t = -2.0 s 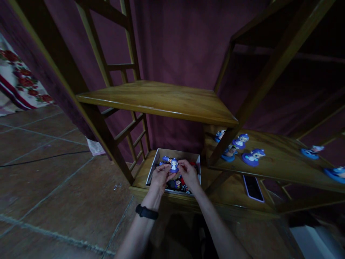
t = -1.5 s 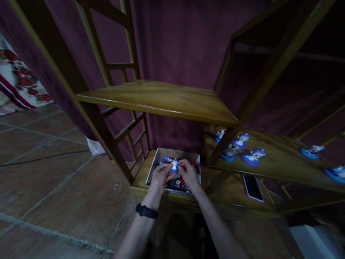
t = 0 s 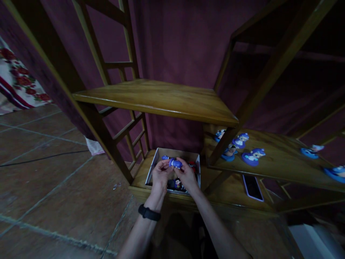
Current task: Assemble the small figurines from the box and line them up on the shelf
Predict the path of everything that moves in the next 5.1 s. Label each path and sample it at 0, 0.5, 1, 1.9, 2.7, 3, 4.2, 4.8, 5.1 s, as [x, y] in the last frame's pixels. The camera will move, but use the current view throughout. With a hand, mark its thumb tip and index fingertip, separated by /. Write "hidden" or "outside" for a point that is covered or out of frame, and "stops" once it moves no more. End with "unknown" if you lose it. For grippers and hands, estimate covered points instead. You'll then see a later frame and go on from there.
right hand: [176, 169]/[176, 158] [178, 167]/[177, 160] [179, 166]/[178, 166] [180, 165]/[178, 164] [180, 166]/[180, 164] [178, 167]/[177, 162] [179, 168]/[178, 161] [177, 169]/[175, 161] [176, 168]/[176, 158]

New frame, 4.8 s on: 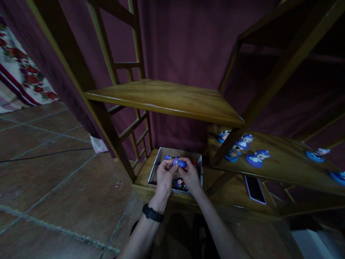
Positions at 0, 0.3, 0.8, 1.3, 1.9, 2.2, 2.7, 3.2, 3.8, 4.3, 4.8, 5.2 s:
right hand: [180, 168]/[178, 161] [179, 168]/[179, 158] [180, 166]/[179, 159] [184, 163]/[183, 159] stops

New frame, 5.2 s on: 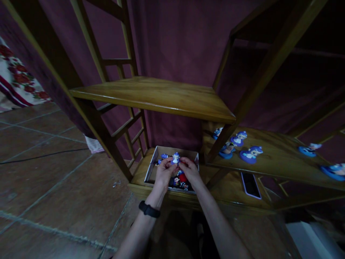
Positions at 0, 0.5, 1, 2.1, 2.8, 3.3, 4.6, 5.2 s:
purple and white figurine: [176, 158] [179, 160] [181, 160] [182, 164] [181, 164] [179, 164] [177, 162] [176, 160]
left hand: [178, 165]/[174, 159] [178, 167]/[178, 161] [176, 169]/[177, 158] [176, 171]/[180, 161] [177, 171]/[181, 162] [174, 170]/[179, 161] [176, 167]/[176, 163] [175, 167]/[174, 164]

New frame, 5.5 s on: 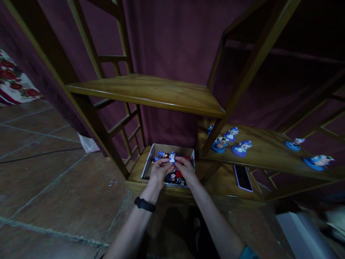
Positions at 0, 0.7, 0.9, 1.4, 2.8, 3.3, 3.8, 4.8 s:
purple and white figurine: [172, 158] [173, 170] [179, 181] [186, 204] [191, 216] [191, 216] [191, 214] [191, 212]
left hand: [173, 163]/[170, 161] [170, 171]/[168, 169] [175, 181]/[175, 180] [182, 203]/[180, 202] [191, 224]/[185, 210] [186, 213]/[187, 216] [184, 212]/[189, 212] [186, 215]/[185, 212]
right hand: [175, 162]/[174, 158] [176, 176]/[176, 169] [183, 189]/[182, 181] [191, 216]/[188, 203] [194, 232]/[190, 210] [197, 222]/[192, 210] [197, 221]/[193, 211] [193, 225]/[189, 211]

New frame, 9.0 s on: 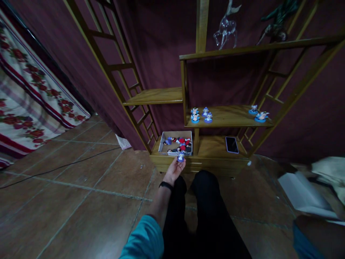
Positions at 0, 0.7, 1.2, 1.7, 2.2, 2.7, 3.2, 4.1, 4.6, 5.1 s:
left hand: [177, 157]/[181, 158] [177, 157]/[180, 158] [178, 157]/[182, 158] [184, 160]/[183, 156] [184, 161]/[183, 155] [184, 162]/[182, 155] [180, 158]/[183, 158] [180, 157]/[185, 159] [181, 157]/[185, 159] [184, 159]/[185, 158]

